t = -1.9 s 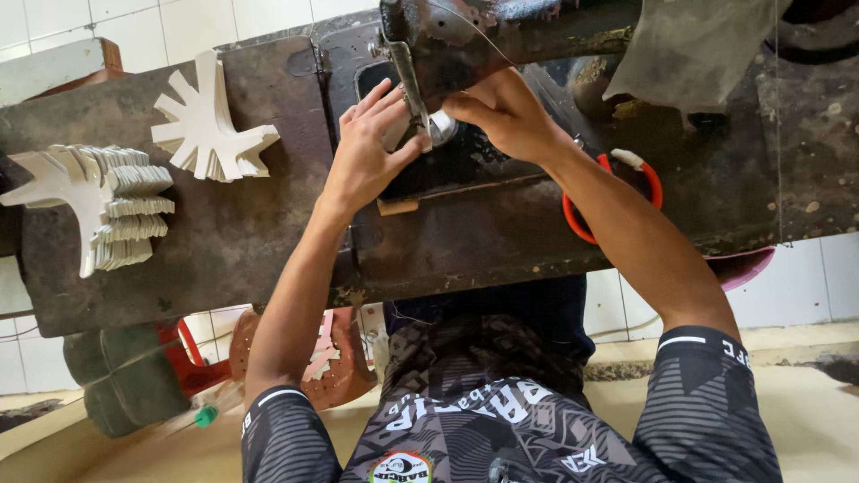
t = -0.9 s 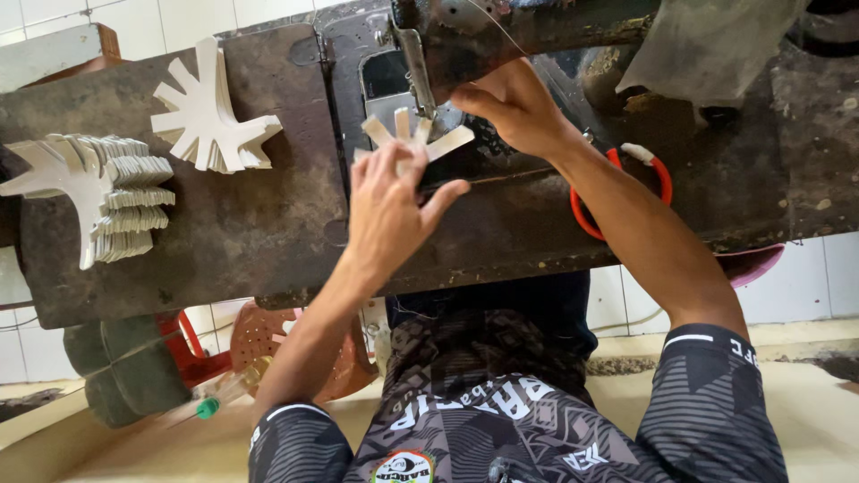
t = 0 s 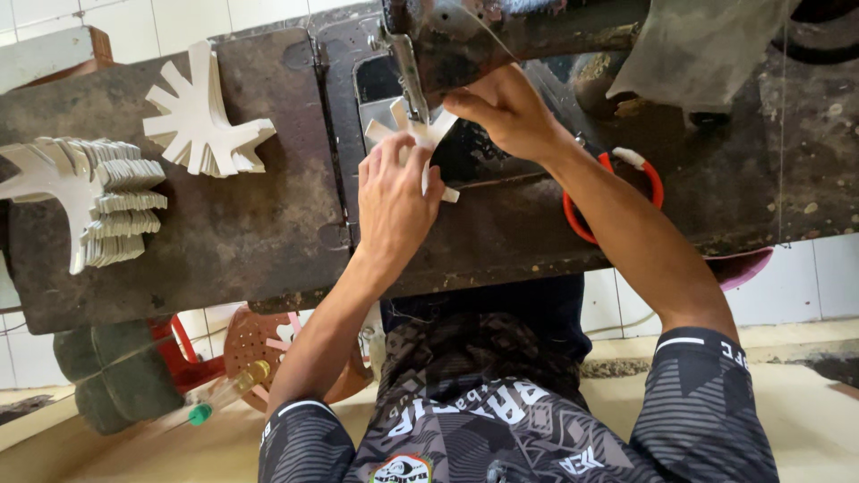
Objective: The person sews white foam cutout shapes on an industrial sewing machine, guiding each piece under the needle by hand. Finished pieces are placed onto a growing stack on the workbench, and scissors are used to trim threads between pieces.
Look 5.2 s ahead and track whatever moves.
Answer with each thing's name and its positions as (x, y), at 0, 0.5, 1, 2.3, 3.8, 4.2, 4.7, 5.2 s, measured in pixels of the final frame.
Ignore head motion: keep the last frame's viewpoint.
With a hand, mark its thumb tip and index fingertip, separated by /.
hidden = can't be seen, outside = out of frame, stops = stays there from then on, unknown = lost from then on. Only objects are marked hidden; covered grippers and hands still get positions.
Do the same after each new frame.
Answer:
white foam branched cutout: (416, 138) (402, 118) (390, 97) (372, 43) (362, 25) hidden hidden hidden
white foam branched cutout: (200, 122) (200, 122) (200, 122) (200, 122) (425, 192) (428, 191) (430, 182) (428, 167)
red-handled scissors: (601, 173) (601, 173) (601, 173) (601, 173) (601, 173) (601, 173) (553, 169) (523, 160)
left hand: (435, 170)/(428, 150) (402, 157)/(404, 131) (435, 144)/(406, 105) (410, 132)/(410, 100) (421, 154)/(418, 138) (433, 163)/(415, 133) (434, 160)/(412, 134) (410, 57)/(404, 80)
right hand: (450, 106)/(434, 86) (450, 107)/(435, 94) (451, 106)/(440, 84) outside (452, 70)/outside (468, 99)/(465, 90) (558, 190)/(571, 143) (511, 193)/(539, 137)

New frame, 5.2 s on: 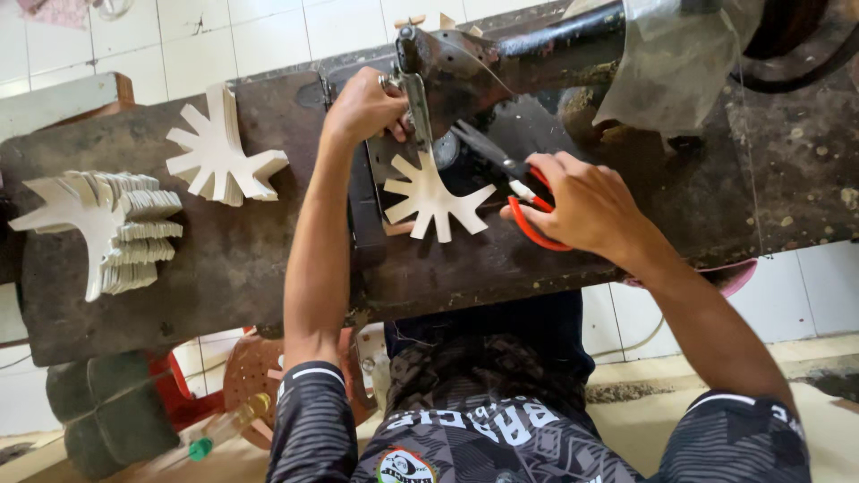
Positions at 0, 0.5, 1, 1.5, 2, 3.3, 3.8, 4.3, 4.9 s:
white foam branched cutout: hidden (399, 94) (37, 230) (62, 244) (69, 235) (71, 221) stops
white foam branched cutout: (432, 196) (432, 196) (432, 196) hidden hidden hidden (437, 195) (432, 193) (417, 167)
red-handled scissors: (521, 182) (513, 180) (420, 247) (95, 202) (96, 196) (288, 242) (585, 196) (603, 196) (603, 196)
left hand: (414, 93)/(409, 113) (405, 79)/(401, 83) (28, 283)/(21, 270) (57, 288)/(36, 275) (48, 283)/(22, 270) (75, 300)/(11, 282) (451, 209)/(424, 186) (463, 206)/(427, 175) (453, 191)/(417, 162)
right hand: (512, 211)/(535, 160) (499, 201)/(515, 167) (393, 280)/(397, 237) (90, 241)/(54, 197) (97, 230)/(54, 194) (264, 278)/(227, 237) (577, 209)/(592, 175) (451, 170)/(432, 155) (455, 167)/(436, 154)

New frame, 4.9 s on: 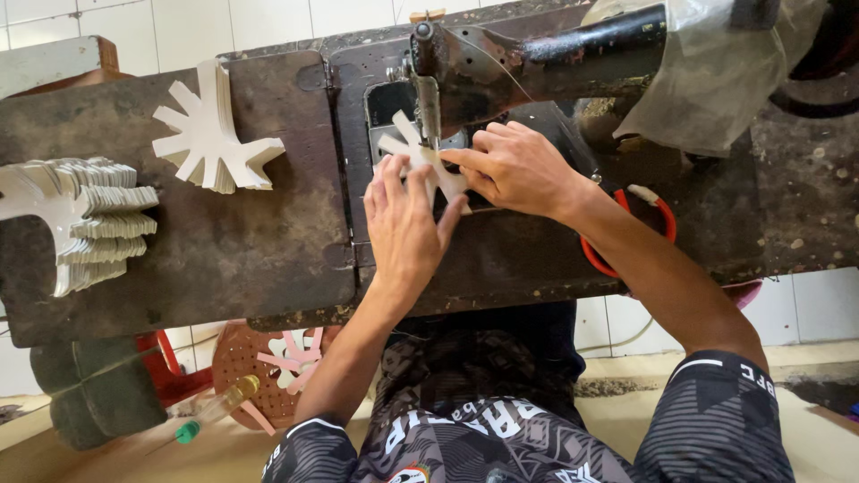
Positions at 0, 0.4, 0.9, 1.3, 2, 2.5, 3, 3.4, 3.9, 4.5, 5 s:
white foam branched cutout: (421, 162) (419, 154) (416, 141) (414, 136) (408, 115) (406, 110) (404, 108) (403, 106) (382, 110) (380, 118) (378, 122)
left hand: (461, 196)/(424, 164) (446, 189)/(405, 153) (424, 175)/(412, 132) (447, 172)/(427, 125) (432, 159)/(433, 123) (430, 158)/(430, 125) (430, 158)/(433, 123) (428, 158)/(425, 125) (423, 157)/(408, 129) (418, 155)/(409, 132) (418, 158)/(411, 137)
right hand: (464, 171)/(444, 156) (464, 170)/(446, 156) (466, 167)/(449, 156) (467, 159)/(455, 149) (476, 106)/(459, 95) (474, 110)/(457, 104) (471, 108)/(454, 107) (469, 111)/(454, 102) (468, 114)/(461, 97) (470, 112)/(457, 115) (471, 113)/(463, 122)

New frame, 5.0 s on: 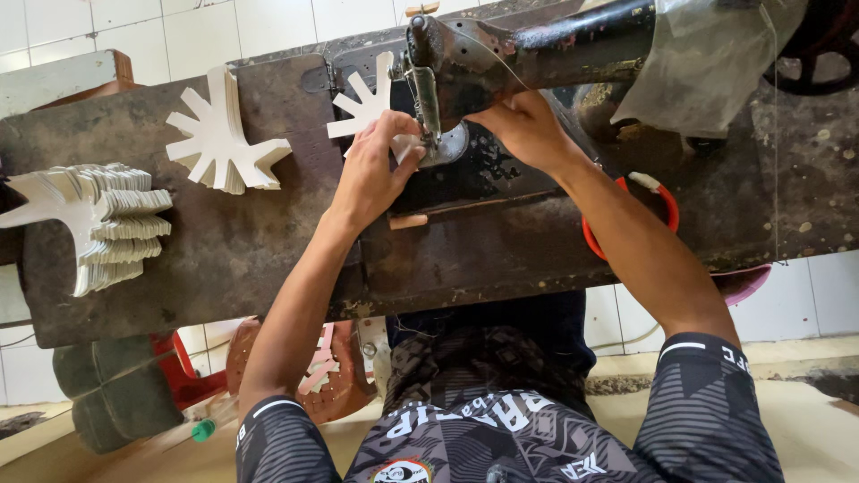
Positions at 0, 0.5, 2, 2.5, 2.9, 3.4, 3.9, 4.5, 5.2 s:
white foam branched cutout: (378, 118) (379, 115) (403, 174) (392, 142) (406, 105) (404, 98) (428, 175) (446, 167) (422, 158)
left hand: (419, 151)/(411, 131) (418, 146)/(409, 128) (456, 193)/(449, 167) (433, 190)/(441, 155) (425, 156)/(427, 145) (430, 146)/(426, 123) (447, 194)/(428, 162) (456, 204)/(472, 172) (456, 193)/(441, 173)
right hand: (470, 106)/(462, 116) (466, 105)/(458, 100) (466, 115)/(458, 109) (465, 113)/(456, 106) (465, 112)/(454, 101) (465, 110)/(447, 100) (466, 115)/(453, 99) (463, 114)/(453, 107) (465, 114)/(456, 111)

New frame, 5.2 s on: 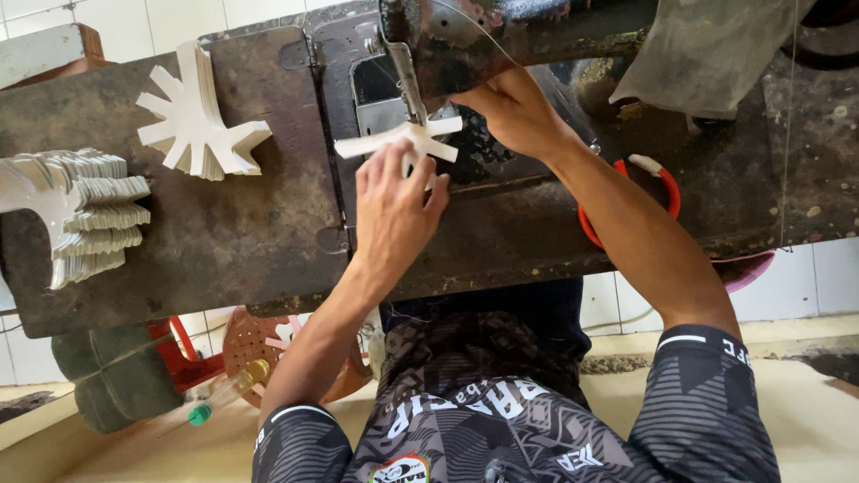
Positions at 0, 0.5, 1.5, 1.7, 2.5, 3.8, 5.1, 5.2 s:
white foam branched cutout: (407, 142) (409, 109) (380, 82) (385, 140) (425, 147) (405, 106) (415, 161) (420, 161)
left hand: (443, 180)/(427, 158) (399, 134)/(400, 102) (408, 137)/(397, 102) (434, 188)/(397, 141) (458, 189)/(461, 157) (403, 127)/(402, 88) (467, 195)/(428, 152) (459, 187)/(431, 149)
right hand: (453, 93)/(444, 90) (450, 93)/(438, 83) stops

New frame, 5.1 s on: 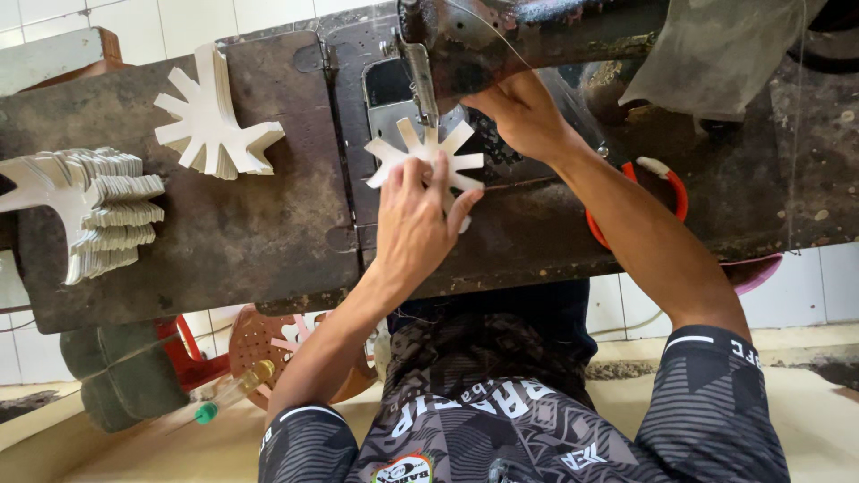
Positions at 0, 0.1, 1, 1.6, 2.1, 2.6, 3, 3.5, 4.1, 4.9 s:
white foam branched cutout: (427, 161) (431, 160) (417, 126) (409, 108) (401, 89) (383, 139) (434, 162) (437, 151) (410, 118) (422, 121)
left hand: (477, 194)/(439, 152) (469, 187)/(442, 150) (439, 178)/(428, 158) (429, 140)/(417, 97) (427, 133)/(424, 98) (440, 175)/(408, 137) (461, 182)/(446, 153) (461, 190)/(471, 154) (422, 168)/(413, 148) (430, 140)/(428, 103)
right hand: (464, 94)/(453, 73) (460, 93)/(451, 78) (465, 96)/(456, 94) (461, 93)/(448, 80) (463, 93)/(450, 85) (466, 98)/(456, 83) (462, 93)/(454, 80) (462, 96)/(455, 89) (463, 95)/(460, 103) (467, 89)/(448, 69)

